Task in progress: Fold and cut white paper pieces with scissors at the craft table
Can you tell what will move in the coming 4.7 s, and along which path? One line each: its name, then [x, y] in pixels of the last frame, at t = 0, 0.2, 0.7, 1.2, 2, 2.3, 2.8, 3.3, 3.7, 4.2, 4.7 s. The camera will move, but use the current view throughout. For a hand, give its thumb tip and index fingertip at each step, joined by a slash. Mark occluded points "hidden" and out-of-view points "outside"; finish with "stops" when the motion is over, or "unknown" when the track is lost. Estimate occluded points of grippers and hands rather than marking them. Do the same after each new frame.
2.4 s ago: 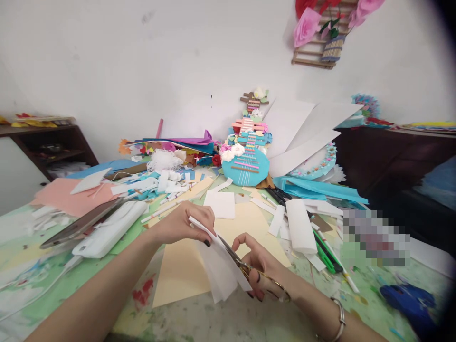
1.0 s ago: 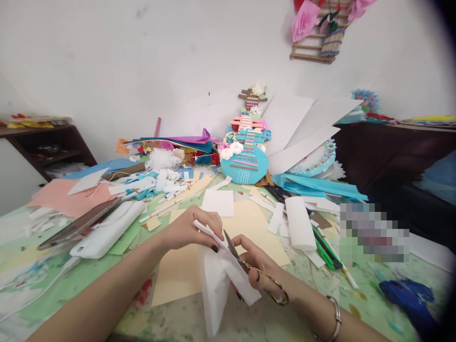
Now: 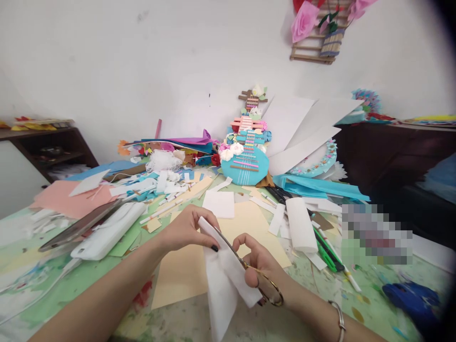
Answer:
gold-handled scissors: [244, 264] [245, 263] [245, 261] [248, 260] [246, 261] [245, 262] [261, 223] [268, 223] hidden hidden hidden
thin white paper sheet: [221, 288] [221, 282] [215, 283] [215, 284] [219, 287] [220, 286] [209, 268] [216, 264] [214, 255] [238, 219] [237, 220]
white paper strip: hidden hidden hidden hidden hidden hidden hidden [230, 231] [264, 209] hidden hidden
left hand: [218, 248]/[217, 237] [216, 243]/[216, 232] [222, 237]/[224, 239] [225, 239]/[228, 241] [228, 249]/[230, 249] [228, 249]/[230, 248] [219, 218]/[209, 226] [219, 224]/[222, 216] [217, 216]/[219, 209] [222, 217]/[214, 190] [227, 228]/[229, 206]
right hand: [251, 275]/[236, 252] [253, 268]/[236, 252] [254, 265]/[236, 253] [256, 268]/[238, 250] [256, 268]/[234, 249] [248, 272]/[236, 250] [269, 228]/[265, 226] [241, 248]/[234, 229] [253, 227]/[250, 221] [251, 222]/[256, 215] [261, 223]/[256, 210]

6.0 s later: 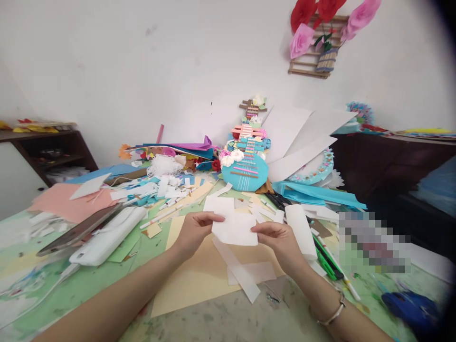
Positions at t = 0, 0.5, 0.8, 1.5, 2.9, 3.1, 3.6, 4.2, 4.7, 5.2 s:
left hand: [223, 225]/[223, 219] [227, 233]/[230, 227] [225, 226]/[225, 222] [223, 221]/[225, 224] [226, 223]/[222, 226] [225, 223]/[221, 226] [225, 223]/[220, 227] [227, 223]/[216, 222] [227, 230]/[226, 227] [234, 230]/[233, 221]
right hand: [254, 235]/[254, 230] [256, 232]/[256, 228] [255, 230]/[255, 229] [257, 228]/[259, 228] [254, 233]/[261, 233] [255, 233]/[263, 234] [255, 232]/[261, 235] [254, 233]/[262, 227] [254, 237]/[256, 235] [248, 238]/[244, 227]

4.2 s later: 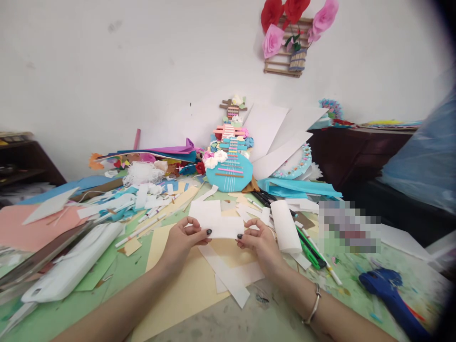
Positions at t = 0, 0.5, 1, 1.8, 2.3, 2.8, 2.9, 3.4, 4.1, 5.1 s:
thin white paper sheet: [224, 228] [223, 232] [226, 234] [224, 237] [220, 237] [222, 235] [222, 235] [222, 236] [224, 230] [226, 242]
left hand: [211, 229]/[200, 229] [212, 235]/[211, 232] [218, 235]/[219, 226] [222, 243]/[216, 235] [217, 237]/[207, 211] [217, 237]/[214, 235] [217, 237]/[214, 235] [217, 236]/[214, 227] [213, 237]/[215, 221] [226, 266]/[239, 261]
right hand: [239, 236]/[248, 228] [240, 239]/[242, 237] [232, 241]/[230, 230] [228, 247]/[230, 235] [234, 239]/[239, 229] [236, 236]/[243, 238] [236, 236]/[243, 238] [237, 235]/[244, 239] [243, 234]/[242, 222] [244, 248]/[240, 245]

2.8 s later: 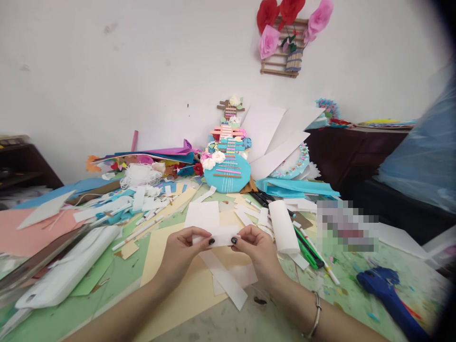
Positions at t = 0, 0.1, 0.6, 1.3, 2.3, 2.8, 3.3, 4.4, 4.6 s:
left hand: [214, 239]/[211, 237] [214, 239]/[211, 237] [213, 238]/[211, 229] [210, 238]/[212, 223] [224, 268]/[236, 262] [218, 272]/[221, 263] [215, 284]/[222, 271] [199, 285]/[215, 272] [199, 284]/[216, 272]
right hand: [233, 238]/[240, 239] [233, 238]/[241, 240] [234, 236]/[241, 241] [240, 235]/[240, 223] [242, 249]/[238, 246] [243, 250]/[238, 248] [231, 281]/[224, 273] [252, 268]/[238, 259] [253, 267]/[239, 258]

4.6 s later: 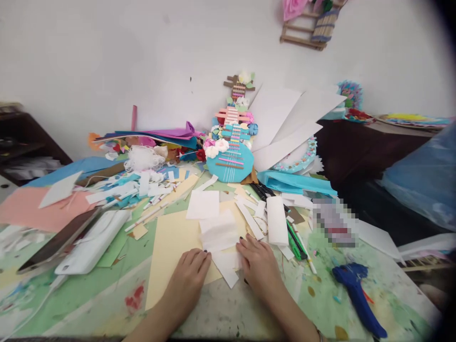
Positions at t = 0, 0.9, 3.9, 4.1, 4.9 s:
thin white paper sheet: [219, 232] [218, 229] [193, 232] [191, 238] [193, 241]
white paper strip: [249, 219] [249, 219] [249, 219] [249, 219] [239, 216]
left hand: [200, 266]/[214, 257] [209, 254]/[224, 242] [205, 211]/[200, 215] [206, 216]/[204, 213] [205, 220]/[205, 217]
right hand: [246, 254]/[234, 246] [234, 255]/[229, 248] [257, 252]/[248, 250] [254, 223]/[252, 219] [246, 226]/[245, 224]

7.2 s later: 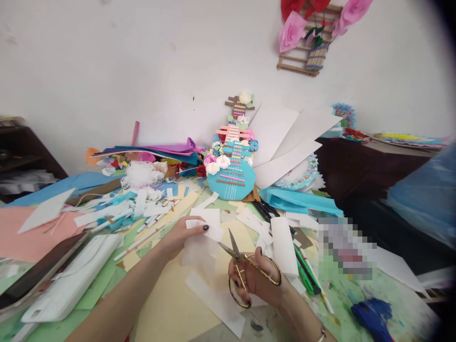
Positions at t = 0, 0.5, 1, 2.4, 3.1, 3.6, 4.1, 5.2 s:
gold-handled scissors: [239, 258] [236, 260] [244, 259] [221, 279] [211, 279] [216, 276] [222, 273] [225, 274]
thin white paper sheet: [201, 245] [201, 246] [205, 254] [202, 265] [202, 256] [206, 259] [209, 263] [209, 271]
left hand: [208, 227]/[207, 230] [207, 227]/[206, 229] [209, 234]/[206, 237] [209, 250]/[207, 241] [205, 248]/[203, 239] [209, 250]/[207, 239] [212, 254]/[212, 242] [212, 254]/[212, 253]
right hand: [255, 246]/[232, 275] [256, 248]/[231, 277] [260, 245]/[233, 277] [245, 272]/[227, 285] [242, 278]/[225, 286] [247, 274]/[224, 285] [237, 279]/[222, 286] [246, 278]/[233, 267]

